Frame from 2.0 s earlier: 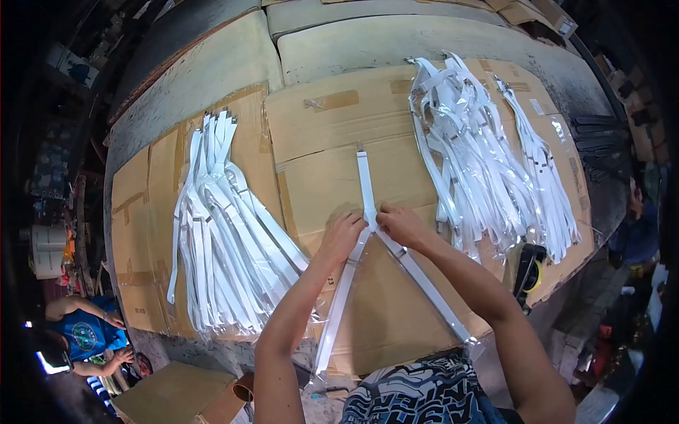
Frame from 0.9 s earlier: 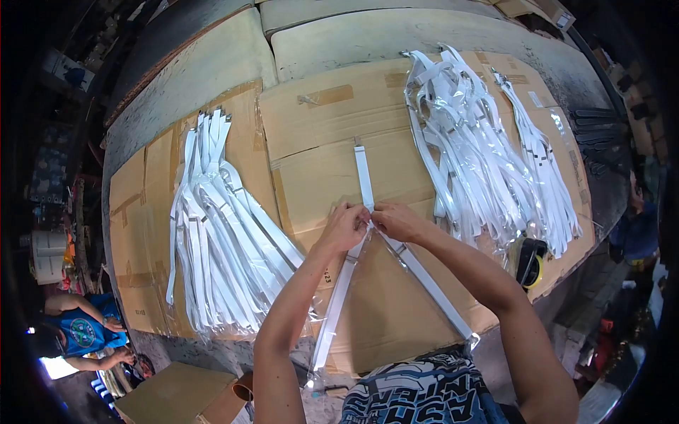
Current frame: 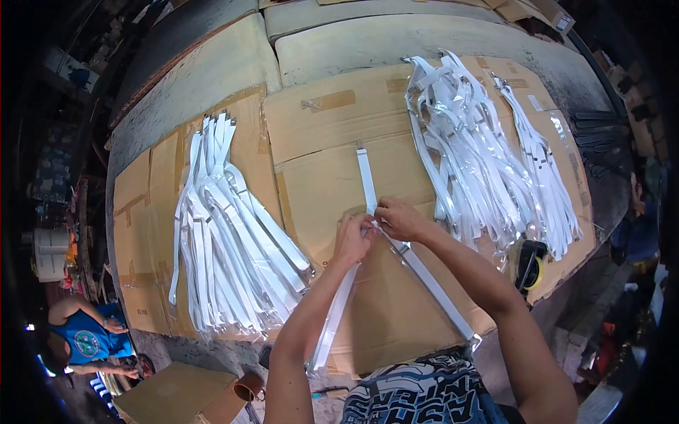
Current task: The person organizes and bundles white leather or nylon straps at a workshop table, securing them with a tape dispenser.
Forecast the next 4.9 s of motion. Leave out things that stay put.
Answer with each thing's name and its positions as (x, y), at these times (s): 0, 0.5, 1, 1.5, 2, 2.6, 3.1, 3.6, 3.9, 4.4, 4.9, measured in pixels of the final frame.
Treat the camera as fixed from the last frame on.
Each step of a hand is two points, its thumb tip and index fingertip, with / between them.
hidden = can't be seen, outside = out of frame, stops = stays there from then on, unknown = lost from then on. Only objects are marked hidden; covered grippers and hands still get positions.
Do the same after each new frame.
white Y-shaped suspenders in clear plastic sleeves: (372, 219) (376, 215) (373, 213) (374, 225) (372, 227) (371, 227) (371, 220) (371, 212) (371, 208) (367, 206) (365, 206)
left hand: (372, 230)/(372, 221) (371, 223)/(375, 213) (368, 223)/(370, 217) (371, 234)/(370, 229) (372, 238)/(369, 232) (374, 239)/(365, 227) (368, 230)/(367, 227) (371, 221)/(370, 217) stops
right hand: (382, 226)/(379, 220) (386, 227)/(386, 224) (381, 222)/(381, 220) (384, 236)/(381, 232) (375, 237)/(377, 233) (381, 228)/(378, 224) (379, 228)/(378, 224) (379, 214)/(378, 213) (375, 213)/(374, 209) (376, 211)/(370, 208) (371, 212)/(365, 208)

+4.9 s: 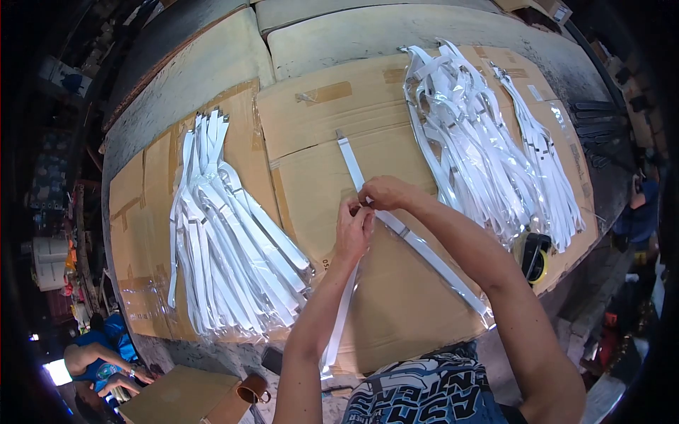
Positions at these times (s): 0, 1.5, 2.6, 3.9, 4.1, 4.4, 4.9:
left hand: (371, 214)/(369, 210) (373, 226)/(371, 213) (382, 232)/(373, 212) stops
right hand: (371, 207)/(365, 204) (380, 221)/(376, 211) (539, 302)/(534, 300) (526, 308)/(523, 312) (522, 311)/(521, 313) (482, 312)/(481, 310) (372, 211)/(368, 197)

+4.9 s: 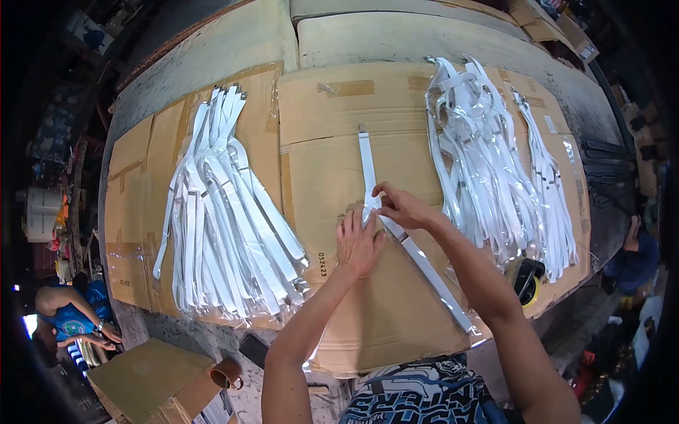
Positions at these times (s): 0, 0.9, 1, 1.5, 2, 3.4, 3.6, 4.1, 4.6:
left hand: (384, 234)/(373, 209) (384, 235)/(373, 209) (384, 235)/(372, 209) (385, 235)/(372, 210) (383, 235)/(372, 209) (372, 205)/(362, 203) (368, 207)/(361, 202) (342, 271)/(330, 256) (346, 324)/(334, 306)
right hand: (378, 211)/(376, 196) (369, 204)/(370, 191) (370, 205)/(371, 193) (371, 205)/(373, 194) (372, 206)/(378, 189) (380, 206)/(385, 200) (380, 206)/(385, 199) (410, 241)/(419, 219) (437, 281)/(444, 262)

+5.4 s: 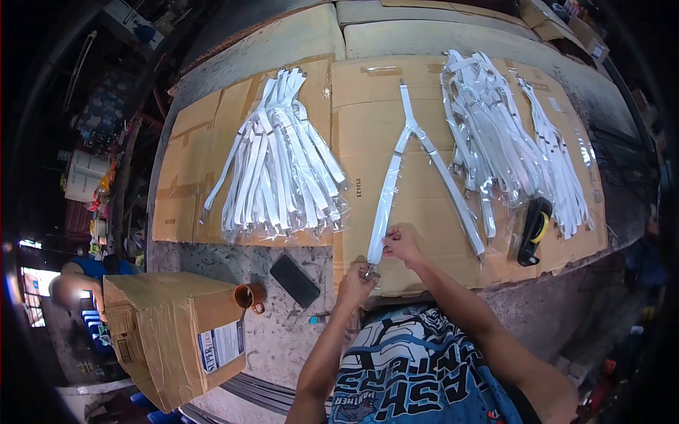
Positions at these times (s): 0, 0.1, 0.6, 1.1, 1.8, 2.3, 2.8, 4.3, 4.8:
left hand: (375, 281)/(364, 270) (378, 286)/(369, 276) (358, 318)/(356, 311) (343, 294)/(329, 286) (369, 256)/(359, 251) (370, 259)/(359, 254) (358, 292)/(352, 287) (330, 306)/(334, 311) (325, 289)/(323, 299)
right hand: (381, 240)/(385, 234) (377, 241)/(382, 234) (375, 238)/(382, 229) (367, 244)/(368, 231) (372, 246)/(371, 234) (371, 252)/(370, 237) (373, 250)/(371, 228) (364, 259)/(356, 237) (359, 267)/(350, 241)

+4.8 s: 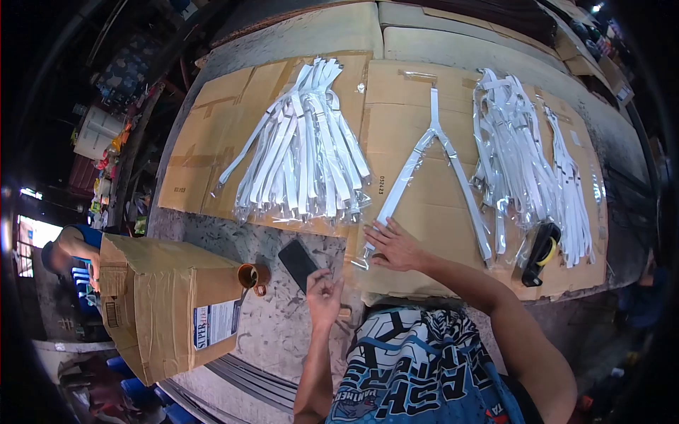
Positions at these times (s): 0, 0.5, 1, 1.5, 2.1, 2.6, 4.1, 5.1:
left hand: (339, 280)/(335, 289) (349, 258)/(342, 252) (351, 274)/(341, 259) (341, 272)/(331, 260) (355, 255)/(350, 258) (351, 260)/(346, 259) (368, 243)/(370, 236) (370, 242)/(372, 236)
right hand: (373, 263)/(368, 236) (367, 281)/(364, 260) (368, 282)/(360, 261) (363, 281)/(357, 249) (370, 234)/(370, 229) (371, 228)/(372, 215) (378, 221)/(382, 219) (541, 278)/(538, 282)

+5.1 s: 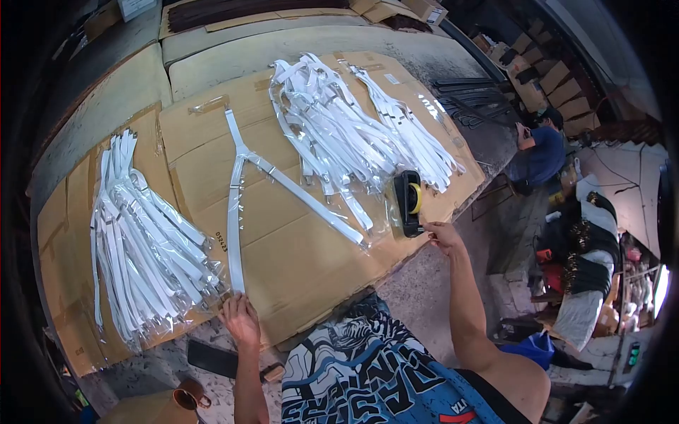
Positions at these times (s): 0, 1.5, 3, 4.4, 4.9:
white Y-shaped suspenders in clear plastic sleeves: (243, 153) (223, 164) (226, 159) (242, 152) (258, 150)
left hand: (247, 303)/(244, 296) (245, 304)/(242, 297) (247, 307)/(241, 297) (236, 296)/(233, 295) (340, 267)/(336, 247)
right hand: (423, 223)/(423, 227) (246, 283)/(231, 277) (239, 282)/(228, 263) (235, 280)/(238, 270) (389, 257)/(398, 256)

